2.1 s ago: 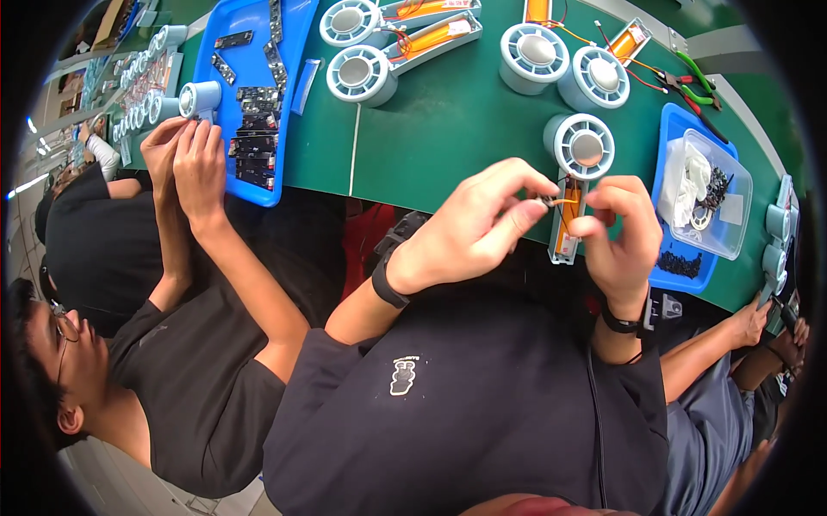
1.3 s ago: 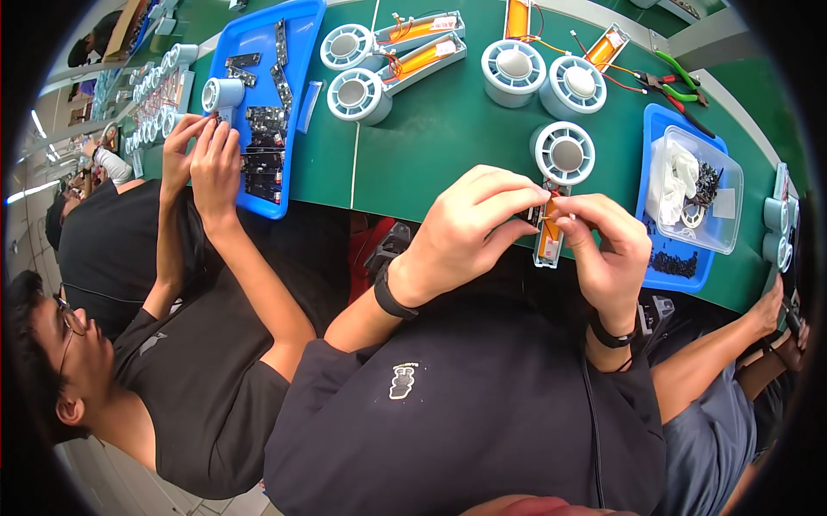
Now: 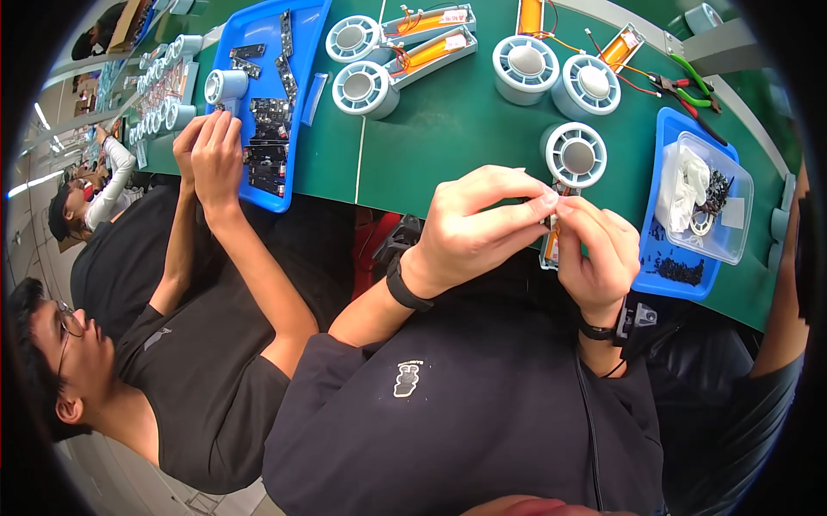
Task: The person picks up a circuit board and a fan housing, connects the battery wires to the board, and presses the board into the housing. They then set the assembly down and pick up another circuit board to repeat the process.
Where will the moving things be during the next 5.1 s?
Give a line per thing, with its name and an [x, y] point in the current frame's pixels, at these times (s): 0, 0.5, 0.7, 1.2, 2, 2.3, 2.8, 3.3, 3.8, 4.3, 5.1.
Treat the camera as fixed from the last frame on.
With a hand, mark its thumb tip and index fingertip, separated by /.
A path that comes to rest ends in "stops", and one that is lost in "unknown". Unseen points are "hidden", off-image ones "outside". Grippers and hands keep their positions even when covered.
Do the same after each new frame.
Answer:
light blue fan housing with orange battery: [571, 178] [568, 176] [570, 177] [573, 175] [571, 173] [566, 174] [568, 169] [584, 177] [591, 168] [607, 168] [556, 212]
narrow black circuit board: [545, 213] [523, 190] [522, 187] [520, 178] [524, 149] [523, 153] [529, 153] [551, 150] hidden hidden [583, 202]
left hand: [541, 222]/[552, 198] [545, 218]/[551, 202] [542, 214]/[549, 197] [531, 224]/[543, 203] [528, 213]/[546, 195] [532, 218]/[546, 195] [533, 216]/[550, 200] [540, 210]/[552, 200] [555, 222]/[562, 192] [588, 207]/[590, 196] [552, 211]/[556, 201]
right hand: [563, 211]/[563, 206] [548, 219]/[552, 202] [553, 215]/[560, 198] [569, 185]/[585, 182] [560, 208]/[553, 197] [556, 208]/[568, 182] [558, 211]/[562, 179] [568, 231]/[564, 189] [575, 243]/[575, 227] [600, 234]/[603, 215] [582, 228]/[577, 203]

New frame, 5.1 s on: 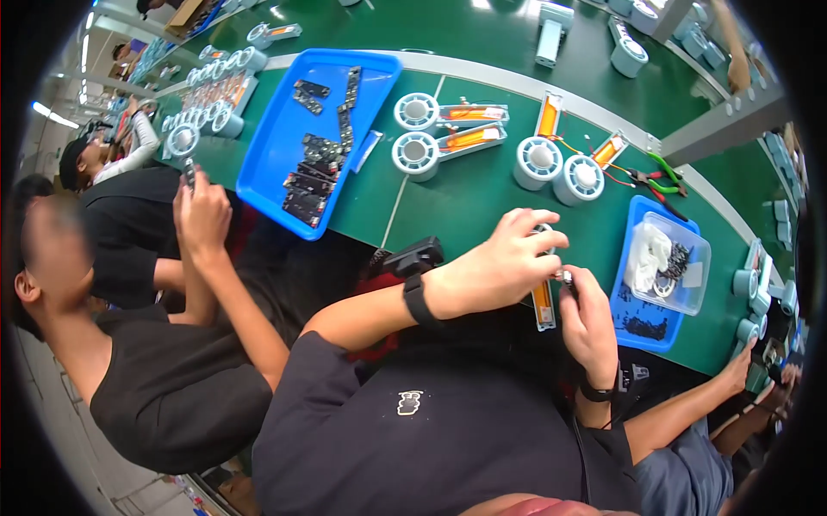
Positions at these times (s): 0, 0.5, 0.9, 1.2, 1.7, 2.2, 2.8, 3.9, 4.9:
light blue fan housing with orange battery: [543, 284] [535, 256] [539, 257] [532, 257] [528, 259] [535, 256] [542, 258] [651, 100] [651, 100]
narrow black circuit board: [565, 280] [561, 289] [562, 289] [564, 290] [562, 292] [565, 291] [552, 282] [665, 102] [665, 102]
light blue fan housing with orange battery: [271, 34] [271, 34] [271, 34] [271, 34] [271, 34] [271, 34] [271, 34] [271, 34] [572, 219]
light blue fan housing with orange battery: [591, 169] [591, 169] [591, 169] [591, 169] [591, 169] [591, 169] [591, 169] [591, 169] [599, 153]
left hand: [543, 275]/[548, 267] [531, 279]/[536, 265] [530, 276]/[539, 258] [515, 291]/[538, 263] [510, 294]/[534, 262] [518, 265]/[543, 246] [523, 270]/[527, 266] outside [562, 248]/[570, 245]
right hand: [566, 291]/[563, 271] [563, 291]/[566, 265] [562, 293]/[569, 267] [562, 292]/[569, 267] [559, 293]/[567, 268] [558, 294]/[570, 269] [550, 294]/[555, 268] [563, 291]/[556, 272] [569, 290]/[587, 252]

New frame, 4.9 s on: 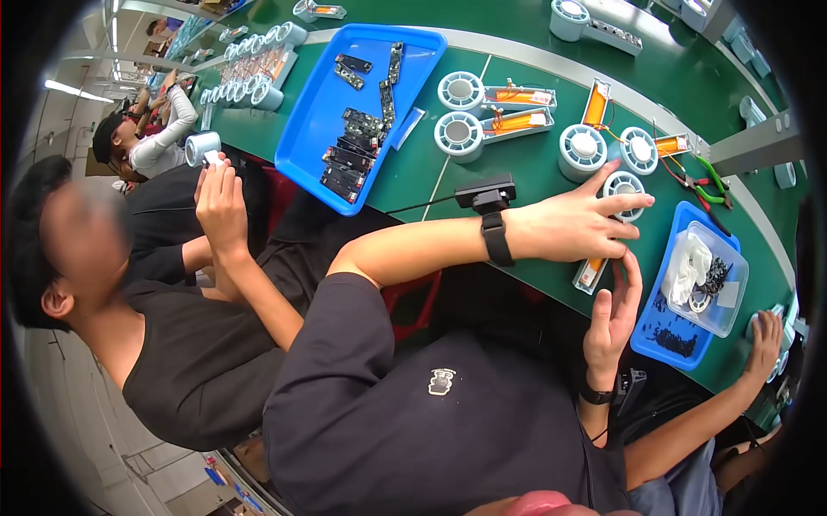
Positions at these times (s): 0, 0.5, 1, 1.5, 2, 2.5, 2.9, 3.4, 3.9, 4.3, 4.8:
light blue fan housing with orange battery: [615, 217] [602, 228] stops
narrow black circuit board: [395, 62] [395, 62] [397, 46] [555, 224] [570, 247] [562, 242] [583, 237] [563, 237] [574, 227] hidden hidden
light blue fan housing with orange battery: [587, 134] [584, 112] [578, 109] stops
left hand: [602, 245]/[610, 244] [528, 104]/[547, 97] [396, 51]/[381, 36] [557, 231]/[568, 205] [584, 255]/[585, 215] [582, 251]/[583, 221] [575, 248]/[592, 228] [558, 240]/[571, 231] [565, 233]/[572, 226] [552, 221]/[562, 221] [553, 216]/[565, 214]
right hand: [604, 291]/[626, 253] [600, 287]/[622, 255] [565, 272]/[618, 229] [602, 248]/[606, 229] [626, 256]/[629, 240] [578, 266]/[585, 246] [588, 250]/[593, 241] [577, 244]/[580, 238] [577, 243]/[584, 241] [567, 238]/[577, 236] [570, 235]/[579, 233]

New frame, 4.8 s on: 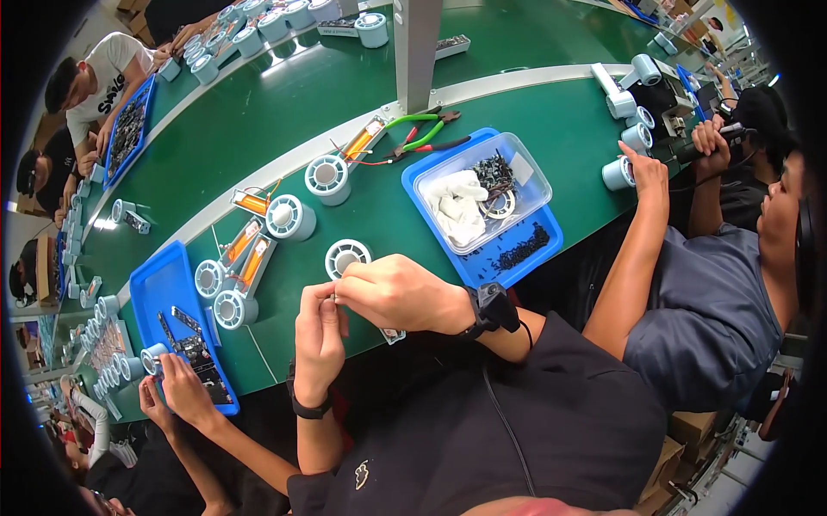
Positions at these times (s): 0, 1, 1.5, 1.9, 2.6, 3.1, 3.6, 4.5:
light blue fan housing with orange battery: [351, 268] [351, 268] [351, 268] [363, 294] [358, 286] stops
narrow black circuit board: hidden [339, 306] [344, 307] [348, 307] [353, 302] [357, 298] [339, 306] [359, 303]
left hand: [329, 298]/[338, 286] [339, 309]/[343, 297] [343, 314]/[350, 304] [352, 315]/[349, 300] [351, 306]/[334, 284] [363, 305]/[347, 284] [346, 312]/[329, 294] [366, 311]/[349, 295]
right hand: [348, 299]/[350, 293] [351, 305]/[354, 296] [353, 309]/[361, 298] [360, 300]/[359, 291] [360, 287]/[349, 283] [370, 284]/[356, 282] [355, 300]/[351, 296] [366, 295]/[356, 294]

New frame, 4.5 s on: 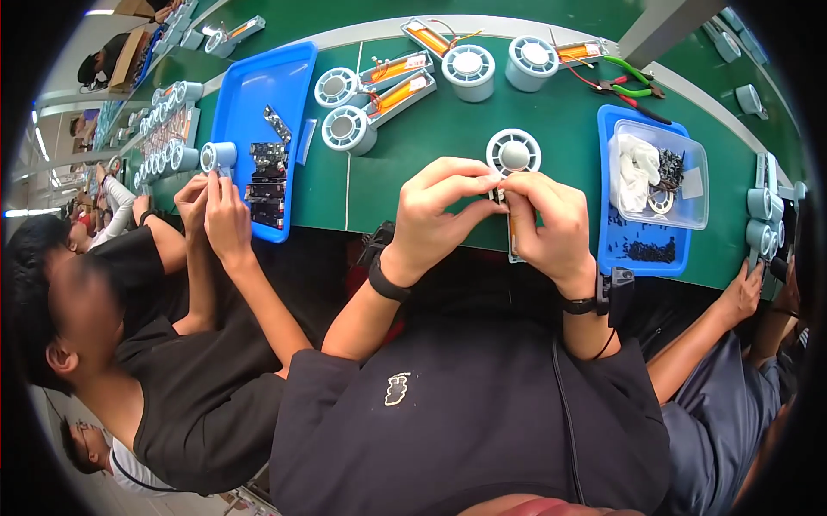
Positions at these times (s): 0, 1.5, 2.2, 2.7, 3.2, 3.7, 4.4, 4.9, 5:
light blue fan housing with orange battery: [516, 172] [526, 186] [521, 183] [520, 180] [520, 180] [518, 179] [506, 184] [516, 176] [516, 177]
narrow black circuit board: [498, 195] [460, 198] [466, 199] [467, 200] [476, 180] [480, 168] [466, 166] [471, 158] [475, 158]
left hand: [497, 208]/[496, 181] [493, 213]/[490, 192] [497, 213]/[497, 194] stops
right hand: [511, 191]/[504, 184] [527, 198]/[544, 190] [519, 195]/[529, 188] [523, 195]/[530, 193] [522, 206]/[518, 200] [519, 205]/[519, 178] [505, 204]/[512, 181] [511, 201]/[515, 175] [510, 203]/[518, 173]

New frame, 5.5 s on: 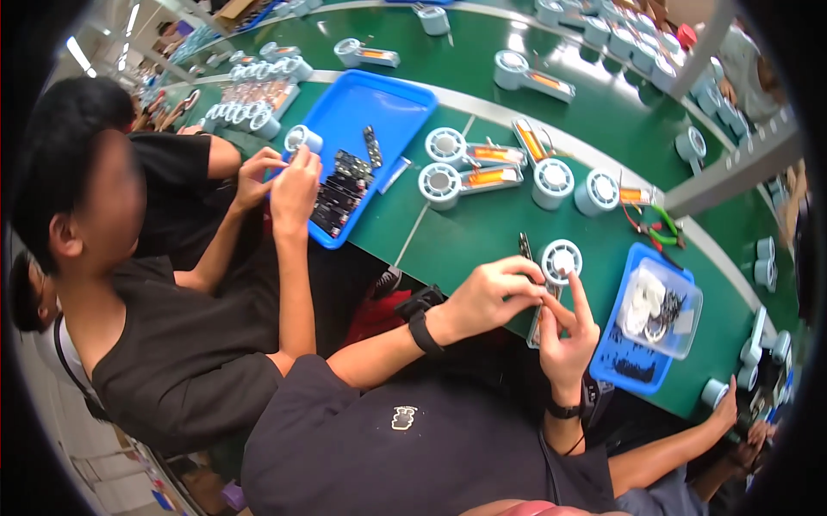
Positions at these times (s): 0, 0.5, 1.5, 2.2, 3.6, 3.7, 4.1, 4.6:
light blue fan housing with orange battery: [554, 284] [562, 279] [565, 286] [562, 290] [563, 283] stops
narrow black circuit board: [527, 254] [531, 248] hidden hidden [575, 322] [581, 327] [575, 321] [566, 314]
left hand: [535, 297]/[541, 291] [542, 301]/[555, 288] [573, 297]/[575, 292] [574, 289]/[569, 287] [543, 306]/[550, 294] [551, 299]/[554, 289] [554, 291]/[544, 285] [550, 296]/[544, 288]
right hand: [547, 308]/[567, 269] [567, 298]/[579, 271] [580, 307]/[581, 299] [580, 298]/[584, 285] [566, 319]/[578, 301] [569, 320]/[581, 302] [564, 312]/[577, 293] [566, 323]/[571, 300]

